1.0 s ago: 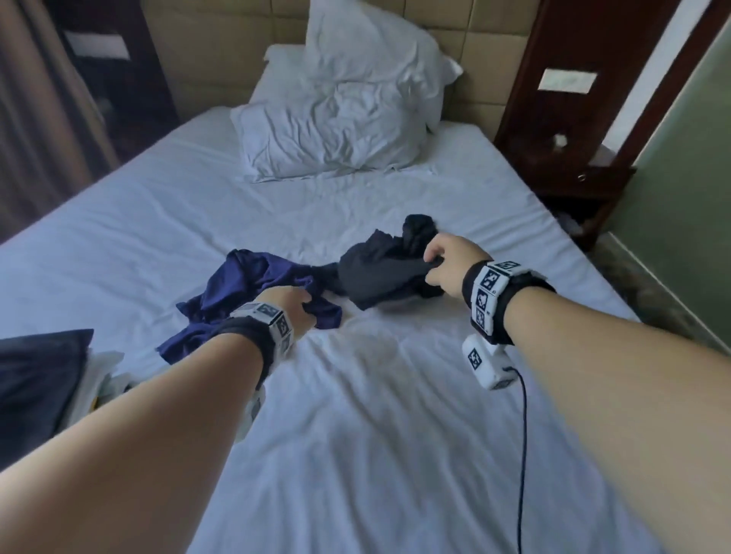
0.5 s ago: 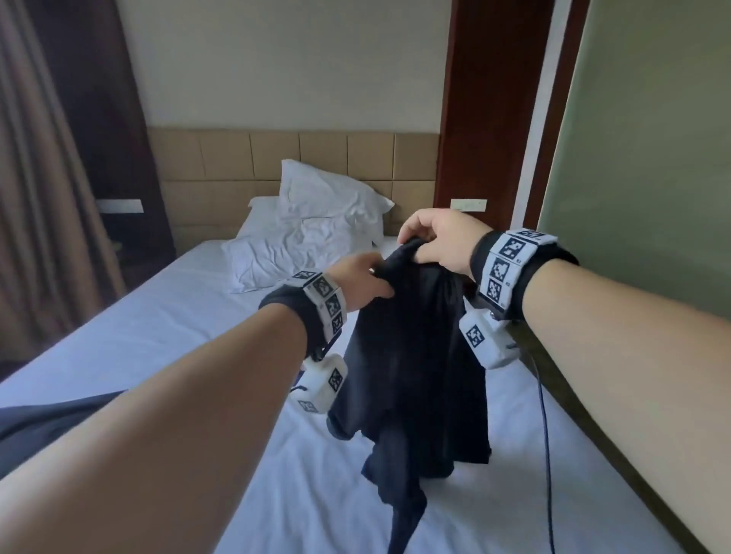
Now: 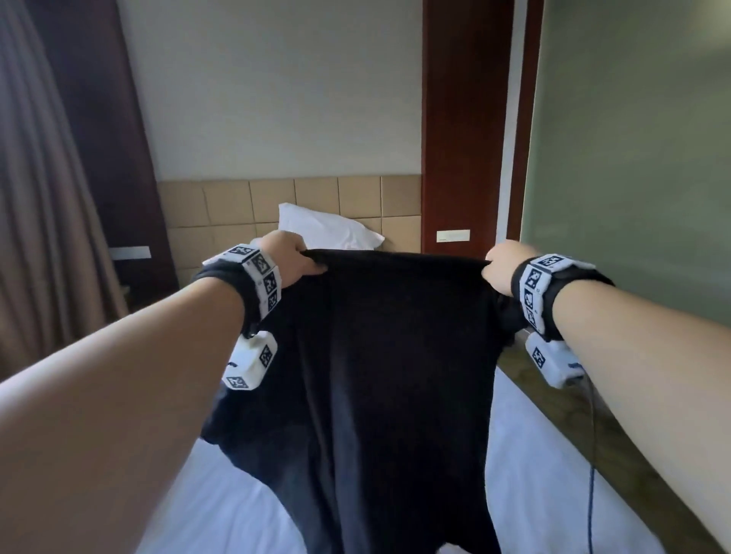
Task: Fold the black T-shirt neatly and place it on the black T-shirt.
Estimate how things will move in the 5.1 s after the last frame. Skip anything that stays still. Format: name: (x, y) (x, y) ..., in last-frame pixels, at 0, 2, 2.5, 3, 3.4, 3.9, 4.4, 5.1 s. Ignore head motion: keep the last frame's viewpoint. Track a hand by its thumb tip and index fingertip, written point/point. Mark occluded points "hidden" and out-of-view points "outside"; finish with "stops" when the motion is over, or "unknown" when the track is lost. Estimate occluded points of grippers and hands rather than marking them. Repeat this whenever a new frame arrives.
black T-shirt with a white smiley: (383, 394) (348, 369) (357, 525) (364, 397) (372, 286) (381, 447) (381, 447) (379, 488)
right hand: (493, 270)/(497, 281) (427, 216)/(418, 211) (403, 530)/(398, 502) (415, 275)/(411, 266) (443, 258)/(428, 245) (451, 508)/(451, 496) (475, 495)/(486, 499) outside

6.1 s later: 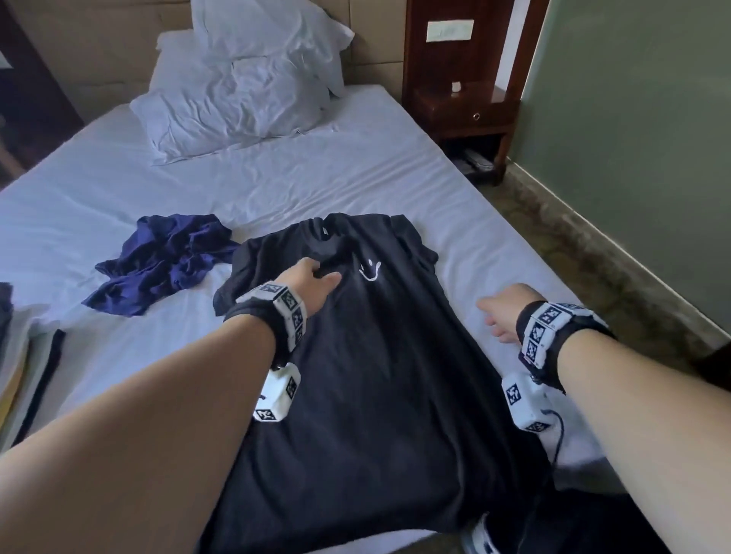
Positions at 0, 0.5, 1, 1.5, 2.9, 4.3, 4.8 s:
black T-shirt with a white smiley: (365, 371) (365, 347) (383, 335) (402, 328) (371, 373) (338, 340) (318, 335)
left hand: (341, 271)/(318, 265) (362, 249)/(334, 239) (378, 242)/(353, 226) (458, 266)/(430, 244) (206, 459)/(200, 452) (250, 270)/(241, 276) (184, 275)/(176, 287)
right hand: (481, 305)/(492, 313) (401, 241)/(412, 243) (491, 229)/(493, 239) (512, 234)/(517, 235) (550, 406)/(547, 396) (279, 270)/(275, 263) (213, 298)/(237, 263)

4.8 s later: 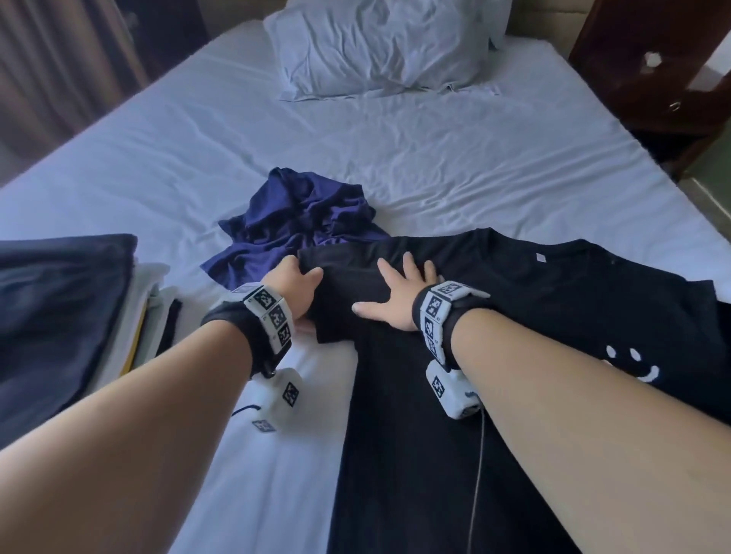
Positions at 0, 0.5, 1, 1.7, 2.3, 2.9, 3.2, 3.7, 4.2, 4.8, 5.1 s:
black T-shirt with a white smiley: (468, 388) (513, 406) (513, 399) (569, 447) (565, 393) (565, 402) (552, 396) (605, 443) (536, 423) (533, 422) (532, 412)
left hand: (322, 267)/(306, 277) (399, 249)/(403, 242) (397, 347)/(389, 297) (559, 319)/(522, 279) outside/(671, 335) outside/(678, 339) outside/(676, 339) (595, 336)/(546, 289) (519, 346)/(448, 303) (507, 341)/(453, 301) (499, 324)/(441, 283)
right hand: (353, 308)/(380, 260) (446, 236)/(428, 260) (413, 332)/(434, 286) outside outside outside outside (707, 318)/(691, 295) (620, 376)/(626, 337) (610, 373)/(623, 339) (607, 335)/(617, 298)

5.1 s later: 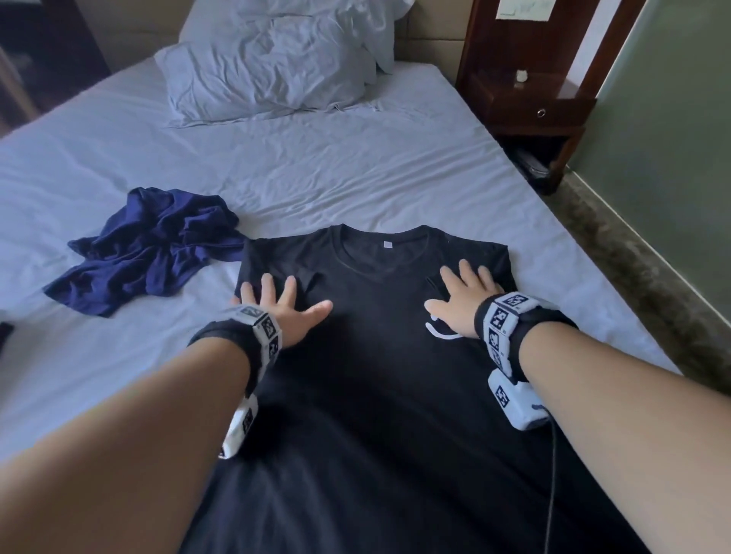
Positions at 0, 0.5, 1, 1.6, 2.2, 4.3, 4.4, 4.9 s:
black T-shirt with a white smiley: (383, 383) (383, 380) (386, 380) (384, 451) (393, 506) outside outside (387, 451)
left hand: (333, 303)/(293, 275) (337, 310)/(296, 281) (337, 311)/(297, 283) (224, 437)/(176, 460) outside outside (10, 524)/outside (91, 311)/(118, 303)
right hand: (432, 302)/(447, 270) (437, 301)/(458, 273) (432, 307)/(443, 275) (591, 483)/(634, 502) outside outside outside (723, 322)/(713, 319)

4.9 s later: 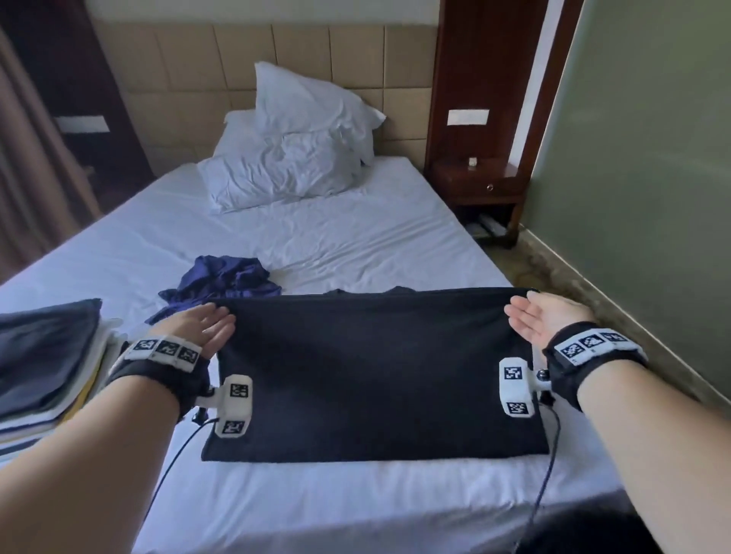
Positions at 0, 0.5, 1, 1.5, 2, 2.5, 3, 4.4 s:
black T-shirt with a white smiley: (371, 375) (369, 373) (371, 359) (369, 354) (367, 353) (367, 351) (369, 342) (370, 345)
left hand: (216, 310)/(227, 307) (245, 323)/(249, 312) (257, 302)/(259, 286) (266, 285)/(268, 276) (335, 327)/(321, 315) (338, 329)/(323, 315) (303, 396)/(309, 361) (260, 402)/(265, 381)
right hand: (528, 294)/(524, 293) (492, 308)/(482, 302) (463, 285)/(462, 283) (448, 279)/(455, 270) (393, 330)/(411, 310) (391, 331)/(410, 312) (472, 386)/(462, 364) (495, 395)/(487, 380)

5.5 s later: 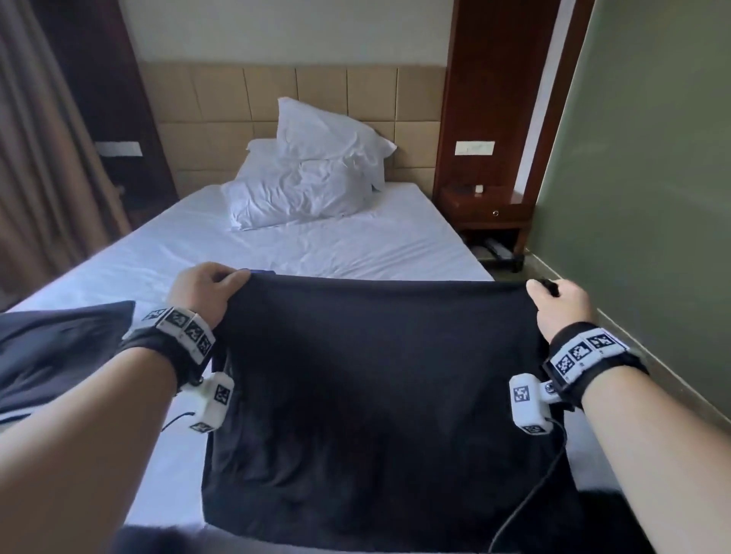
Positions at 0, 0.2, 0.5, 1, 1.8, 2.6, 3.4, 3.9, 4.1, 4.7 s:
black T-shirt with a white smiley: (383, 411) (378, 404) (381, 407) (381, 427) (383, 427) (380, 431) (384, 427) (386, 413) (386, 413) (373, 408)
left hand: (250, 273)/(243, 285) (270, 289)/(261, 306) (284, 296)/(278, 310) (273, 320)/(276, 327) (285, 318)/(285, 315) (281, 332)/(282, 323) (331, 349)/(318, 334) (325, 316)/(312, 318) (342, 311)/(340, 318) (400, 358)/(395, 366)
right hand: (530, 284)/(535, 300) (515, 304)/(517, 316) (490, 311)/(497, 326) (498, 334)/(493, 336) (482, 335)/(479, 336) (481, 340)/(491, 344) (432, 354)/(453, 338) (467, 340)/(472, 339) (497, 371)/(509, 383) (498, 409)/(527, 429)

